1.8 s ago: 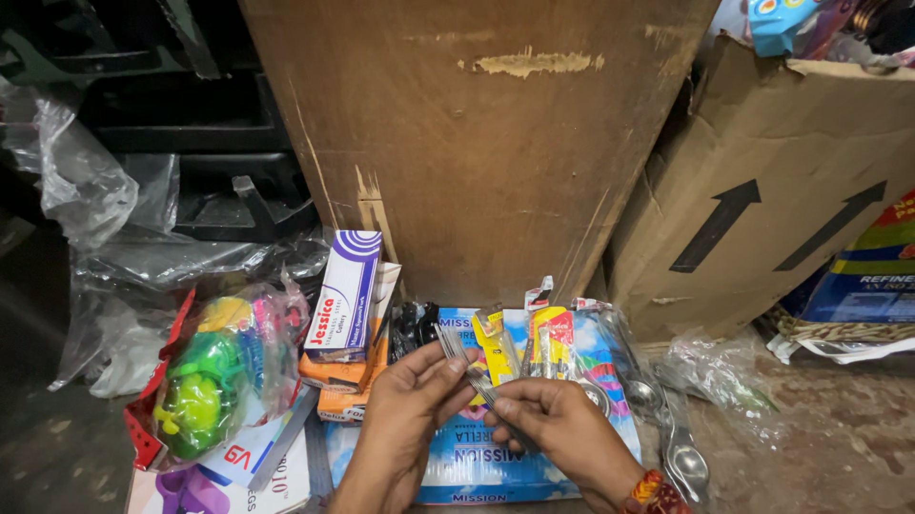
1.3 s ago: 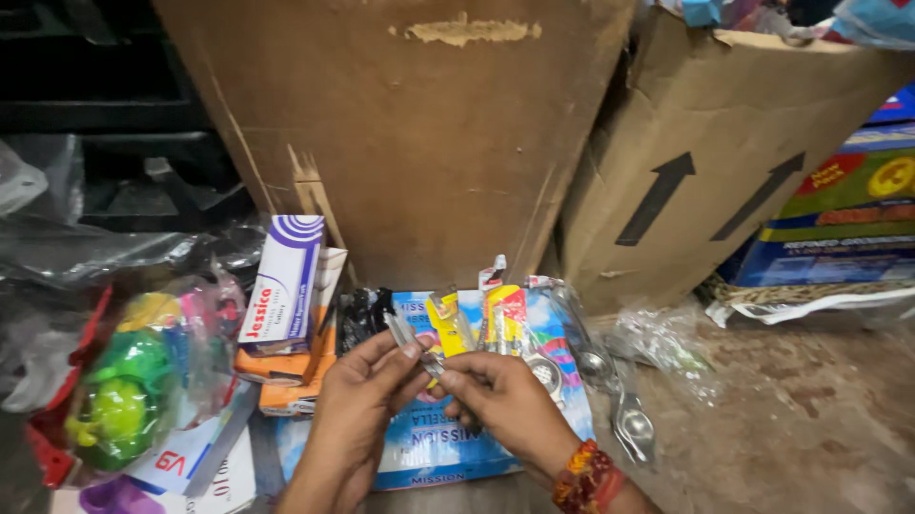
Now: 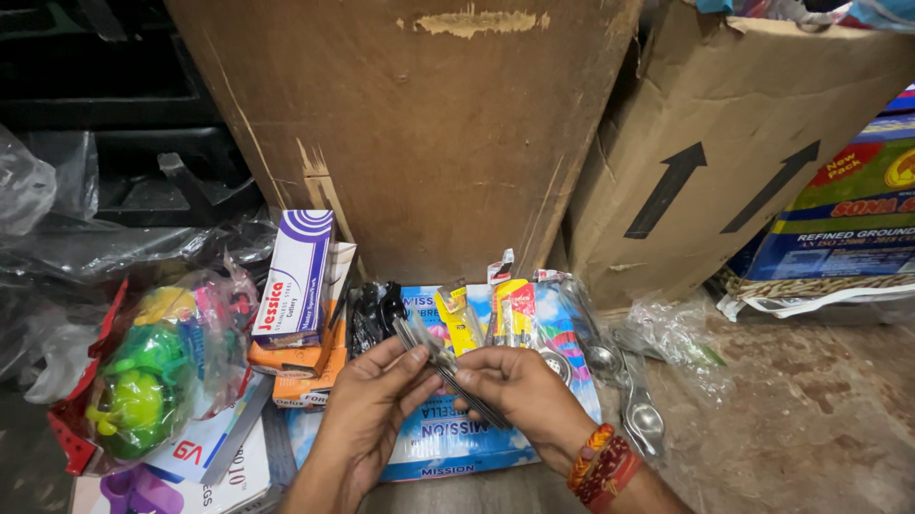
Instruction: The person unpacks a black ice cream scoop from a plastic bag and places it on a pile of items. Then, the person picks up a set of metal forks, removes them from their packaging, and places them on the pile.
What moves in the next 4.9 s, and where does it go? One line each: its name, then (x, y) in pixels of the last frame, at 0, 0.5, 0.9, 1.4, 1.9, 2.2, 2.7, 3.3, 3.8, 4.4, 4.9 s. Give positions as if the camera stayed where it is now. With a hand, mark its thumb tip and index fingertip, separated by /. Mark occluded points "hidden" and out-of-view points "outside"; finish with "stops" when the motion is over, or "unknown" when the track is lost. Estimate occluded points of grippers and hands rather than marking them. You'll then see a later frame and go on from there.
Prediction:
bunch of metal forks: (445, 368) (436, 374) (435, 384) (435, 398) (440, 397) (448, 396) (452, 400) (452, 404) (459, 410) stops
left hand: (417, 353)/(431, 343) (416, 345)/(434, 338) (423, 355)/(433, 342) (421, 365)/(431, 354) (426, 369)/(430, 354) (438, 371)/(437, 363) (440, 368)/(447, 359) (440, 376)/(442, 370) (436, 379)/(440, 371) (438, 377)/(444, 370) (431, 383)/(442, 374)
right hand: (462, 375)/(449, 373) (444, 378)/(439, 376) (444, 376)/(442, 382) (467, 366)/(465, 365) (460, 364)/(457, 369) (454, 374)/(446, 376) (455, 373)/(458, 383) (462, 365)/(457, 366) (492, 338)/(487, 335) (454, 374)/(446, 372) (473, 355)/(462, 364)

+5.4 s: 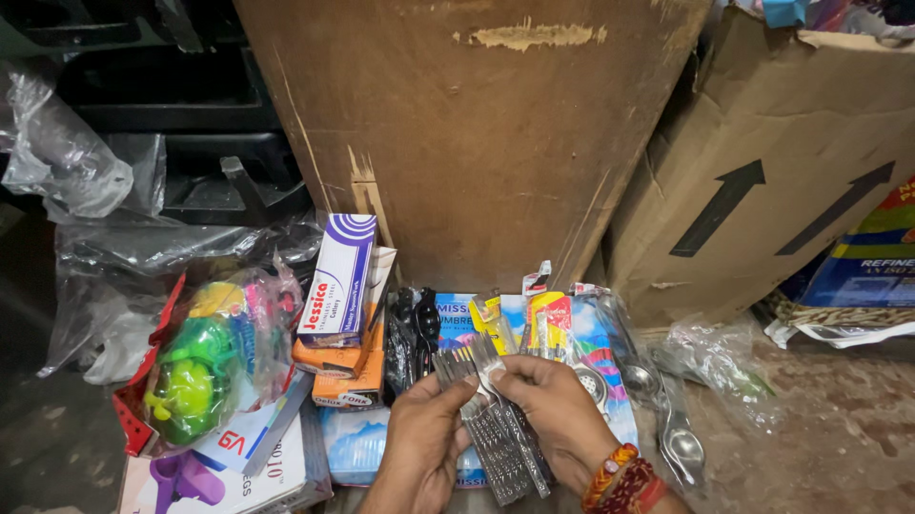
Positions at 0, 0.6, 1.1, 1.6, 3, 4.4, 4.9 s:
right hand: (496, 374)/(482, 376) (516, 361)/(505, 361) (486, 366)/(473, 372) (511, 353)/(503, 354) (505, 355)/(489, 357) (499, 369)/(485, 371) (512, 359)/(504, 359)

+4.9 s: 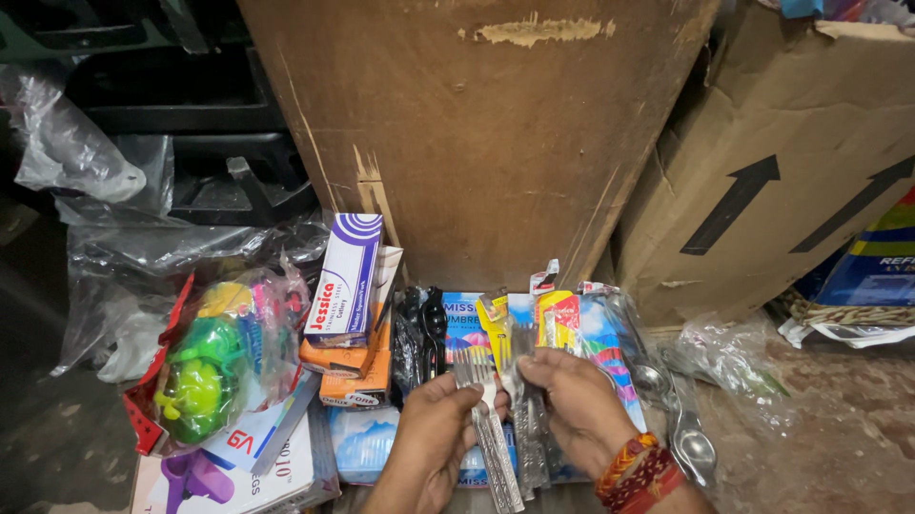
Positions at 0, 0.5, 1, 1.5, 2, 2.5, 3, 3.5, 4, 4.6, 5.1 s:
bunch of metal forks: (509, 415) (508, 421) (532, 406) (548, 388) (513, 415) (520, 415) (514, 416) (504, 419) (502, 415) (462, 369) (463, 374)
left hand: (480, 389)/(492, 378) (487, 390)/(494, 375) (472, 387)/(488, 374) (469, 376)/(469, 366) (491, 390)/(493, 381) (481, 383)/(495, 383) (471, 375)/(484, 376) (484, 368)/(502, 384) (479, 372)/(503, 372) (460, 353)/(475, 352) (434, 335)/(456, 332)
right hand: (525, 358)/(516, 357) (509, 374)/(498, 377) (543, 350)/(529, 344) (559, 327)/(552, 313) (503, 372)/(488, 377) (526, 368)/(508, 365) (522, 364)/(508, 362) (517, 369)/(503, 368) (504, 374)/(505, 369) (484, 384)/(481, 372) (478, 414)/(475, 387)

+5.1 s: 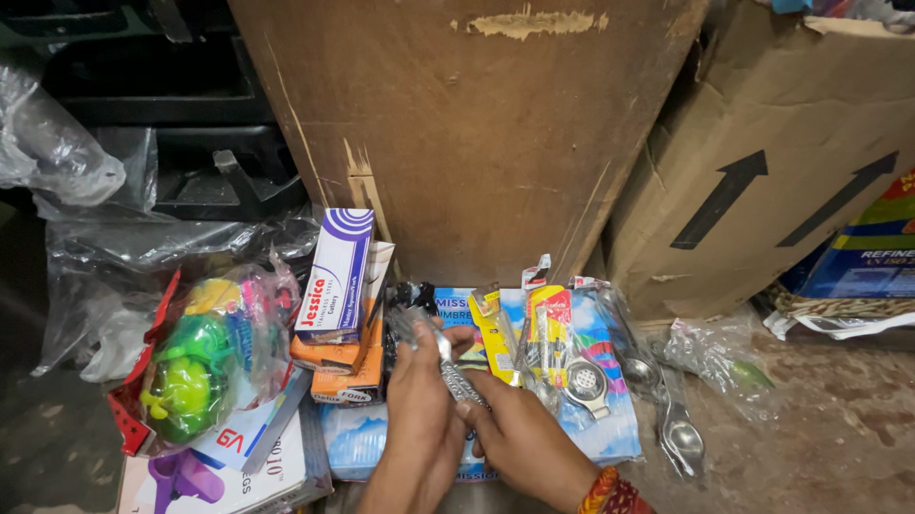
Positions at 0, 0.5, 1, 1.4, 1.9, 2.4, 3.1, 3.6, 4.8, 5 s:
bunch of metal forks: (448, 368) (447, 339) (470, 346) (450, 352) (457, 339) (448, 360) (462, 353) (474, 340) (430, 355) (444, 359)
left hand: (417, 330)/(439, 327) (426, 298)/(392, 283) (437, 314)/(419, 306) (439, 321)/(418, 311) (432, 320)/(426, 304) (424, 314)/(436, 308) (439, 314)/(441, 286) (468, 323)/(484, 322) (461, 347)/(458, 347) (477, 356)/(474, 356)
right hand: (463, 409)/(459, 382) (479, 382)/(472, 341) (493, 353)/(481, 347) (482, 386)/(469, 350) (489, 373)/(481, 364) (481, 408)/(492, 413) (487, 412)/(495, 437) (498, 393)/(499, 418) (482, 367)/(479, 360) (484, 364)/(479, 356)

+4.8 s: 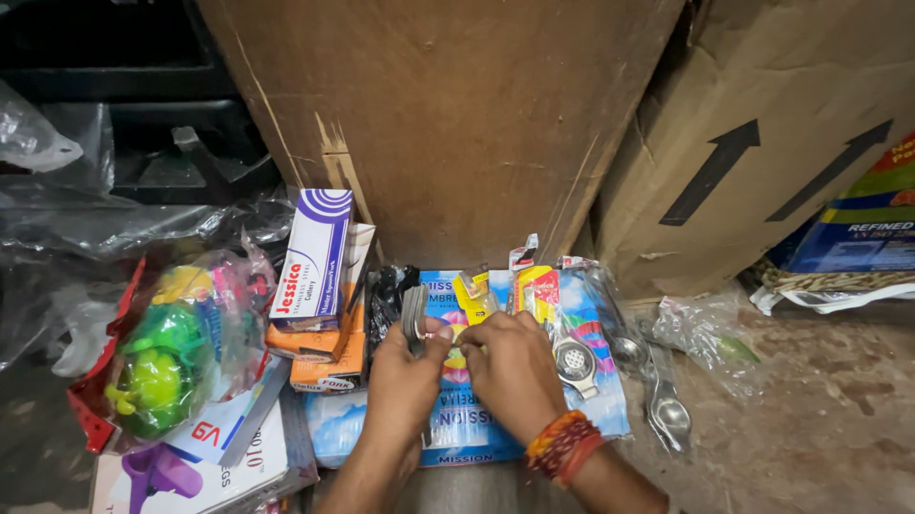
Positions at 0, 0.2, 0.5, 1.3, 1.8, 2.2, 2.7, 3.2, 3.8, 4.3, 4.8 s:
bunch of metal forks: (416, 340) (430, 343) (426, 352) (438, 354) (434, 351) (441, 359) (437, 364) (436, 361) (433, 362) (427, 365) (427, 371)
thin yellow rubber band: (456, 344) (469, 348) (466, 339) (470, 335) (468, 338) (467, 339) (469, 338) (473, 334) (470, 331) (473, 344) (475, 356)
left hand: (447, 331)/(445, 331) (464, 340)/(462, 340) (456, 338)/(456, 341) (461, 334)/(466, 341) (465, 334)/(470, 337) (455, 341)/(462, 358) (445, 344)/(451, 361) (458, 335)/(461, 346) (465, 343)/(466, 340) (452, 342)/(450, 336) (443, 343)/(444, 343)
right hand: (469, 351)/(466, 344) (472, 348)/(466, 340) (475, 340)/(475, 336) (482, 336)/(476, 337) (483, 336)/(479, 341) (487, 336)/(480, 339) (499, 321)/(492, 321) (494, 324)/(484, 332) (491, 332)/(480, 333) (492, 344)/(493, 355) (495, 363)/(496, 375)

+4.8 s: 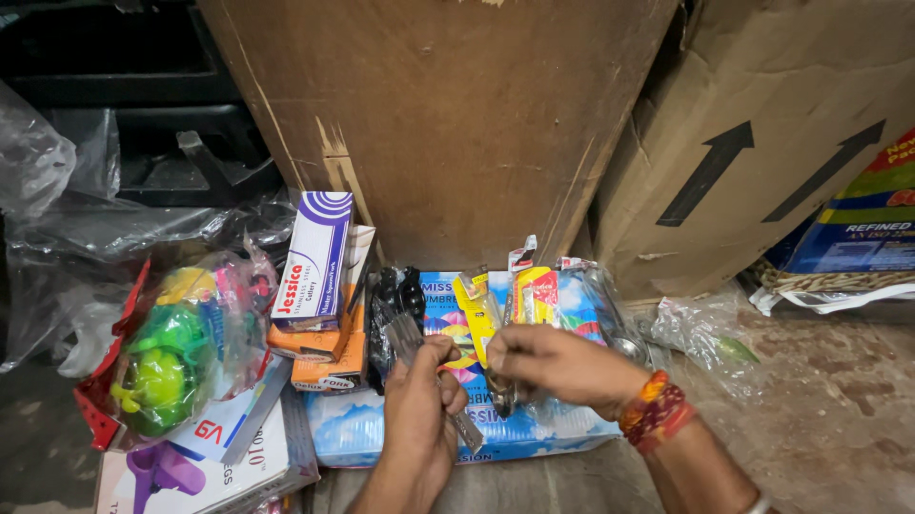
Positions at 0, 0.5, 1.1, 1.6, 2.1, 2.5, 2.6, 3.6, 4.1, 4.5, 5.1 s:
bunch of metal forks: (426, 373) (443, 373) (430, 363) (443, 369) (448, 377) (435, 366) (440, 357) (445, 369) (437, 370) (437, 357) (426, 361)
thin yellow rubber band: (473, 358) (479, 345) (473, 344) (476, 354) (470, 346) (477, 343) stops
left hand: (442, 346)/(443, 345) (470, 347)/(476, 349) (458, 335)/(463, 340) (466, 347)/(469, 359) (459, 350)/(467, 359) (465, 346)/(466, 348) (476, 343)/(478, 342) (463, 342)/(468, 364) (472, 342)/(479, 335) (471, 342)/(472, 337) (448, 331)/(456, 347)
right hand: (493, 365)/(494, 377) (488, 341)/(479, 344) (486, 346)/(485, 342) (486, 349)/(490, 359) (485, 355)/(478, 343) (491, 342)/(486, 352) (488, 339)/(483, 352) (494, 335)/(489, 348) (492, 334)/(487, 345) (490, 334)/(487, 348) (511, 343)/(505, 355)

